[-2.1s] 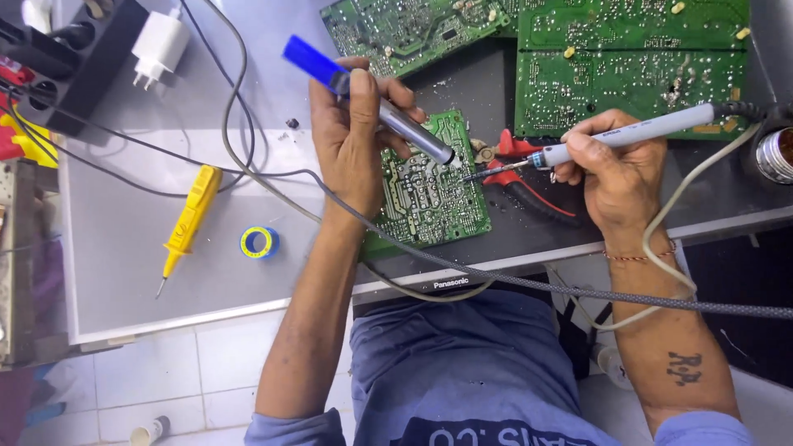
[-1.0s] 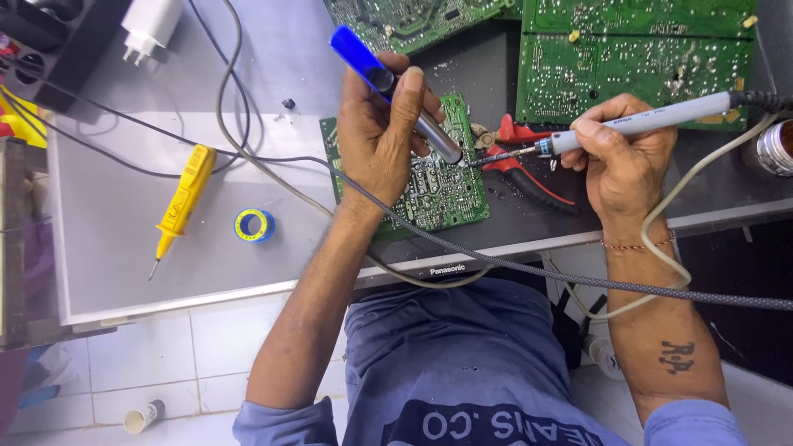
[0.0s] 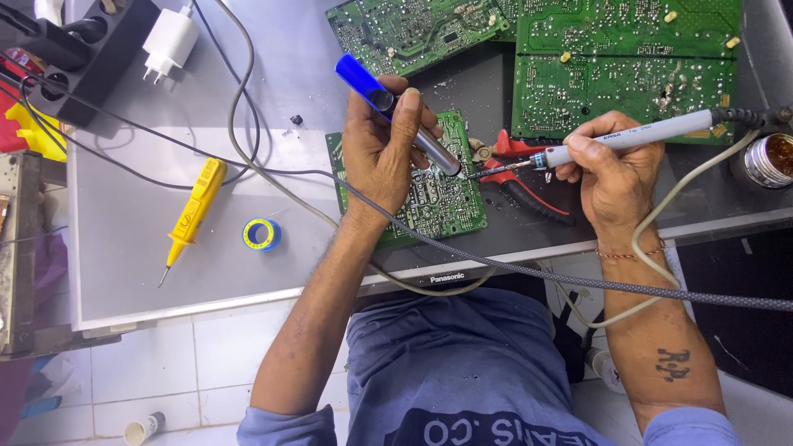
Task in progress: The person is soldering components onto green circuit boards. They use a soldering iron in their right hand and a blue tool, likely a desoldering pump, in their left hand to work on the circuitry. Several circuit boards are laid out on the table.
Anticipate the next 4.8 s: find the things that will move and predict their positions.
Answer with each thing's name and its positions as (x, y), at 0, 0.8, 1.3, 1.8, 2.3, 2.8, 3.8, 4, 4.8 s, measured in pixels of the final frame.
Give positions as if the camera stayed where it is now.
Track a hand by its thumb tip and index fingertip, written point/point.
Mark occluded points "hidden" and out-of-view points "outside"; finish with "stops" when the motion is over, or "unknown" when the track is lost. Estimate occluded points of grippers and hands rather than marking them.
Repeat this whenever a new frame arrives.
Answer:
blue and silver desoldering pump: (399, 115) (397, 119) (397, 120) (399, 119) (356, 114) (348, 152) (368, 118) (381, 120) (370, 156)
grey soldering iron: (608, 142) (608, 143) (608, 142) (607, 142) (614, 142) (608, 143) (609, 145) (610, 146) (614, 204)
left hand: (410, 99)/(404, 87) (407, 100)/(401, 94) (406, 102)/(402, 93) (417, 105)/(407, 97) (351, 94)/(350, 81) (351, 134)/(347, 120) (378, 99)/(368, 85) (388, 102)/(381, 91) (367, 144)/(356, 127)
right hand: (571, 141)/(572, 141) (571, 141)/(573, 140) (571, 140)/(572, 140) (570, 139)/(571, 141) (576, 139)/(577, 140) (575, 141)/(577, 142) (571, 141)/(574, 142) (573, 141)/(573, 143) (581, 188)/(581, 187)

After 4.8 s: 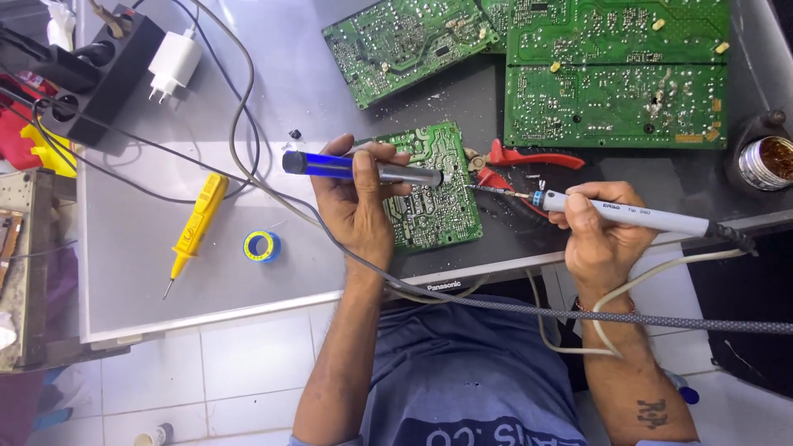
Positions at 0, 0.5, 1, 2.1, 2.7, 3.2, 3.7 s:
blue and silver desoldering pump: (363, 170) (371, 171) (367, 166) (341, 116) (360, 148) (426, 286) (364, 329)
grey soldering iron: (607, 212) (599, 210) (602, 210) (600, 207) (607, 208) (623, 230) outside
left hand: (359, 158)/(349, 142) (370, 159)/(360, 145) (373, 154)/(354, 138) (303, 80)/(308, 30) (351, 124)/(367, 107) (450, 280)/(447, 236) (381, 343)/(392, 304)
right hand: (573, 196)/(574, 195) (564, 198)/(567, 193) (567, 198)/(568, 192) (568, 196)/(567, 191) (575, 197)/(574, 193) (601, 214)/(617, 198) outside

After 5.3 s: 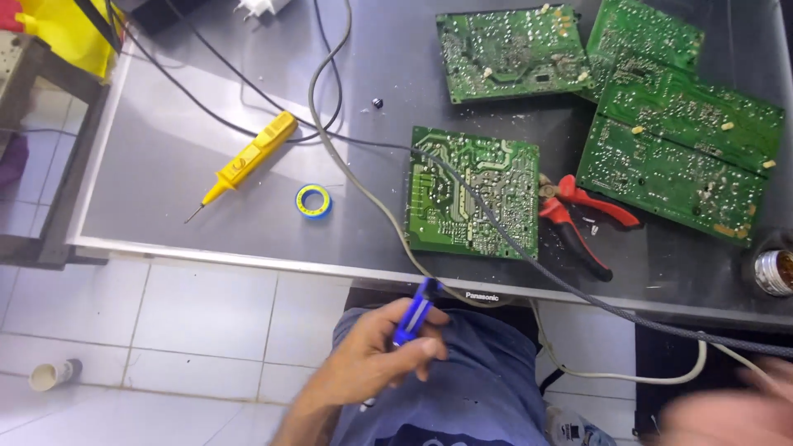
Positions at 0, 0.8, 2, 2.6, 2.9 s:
blue and silver desoldering pump: (405, 331) (486, 345) (350, 253) (408, 268) (433, 284)
left hand: (436, 347)/(444, 322) (453, 376)/(475, 361) (353, 275)/(390, 267) (402, 278)/(434, 282) (432, 302)/(452, 303)

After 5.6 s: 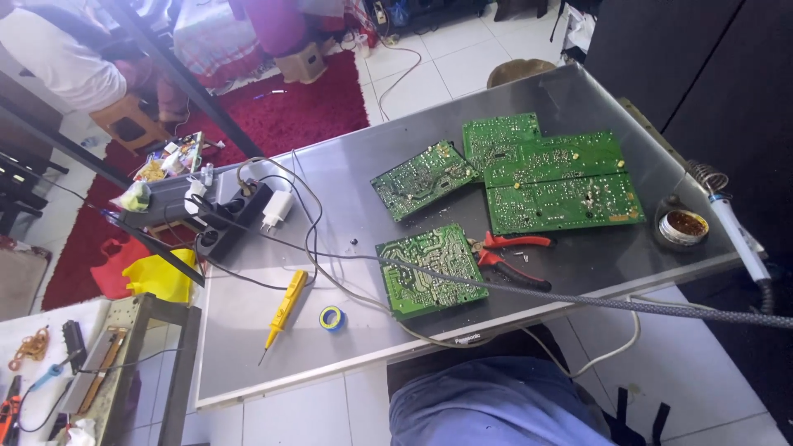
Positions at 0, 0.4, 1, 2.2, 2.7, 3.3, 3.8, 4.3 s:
blue and silver desoldering pump: hidden (310, 417) (452, 394) hidden hidden (439, 432) (424, 397) (448, 399)
smartphone in olive case: hidden hidden hidden hidden hidden (497, 390) (500, 365) (673, 403)

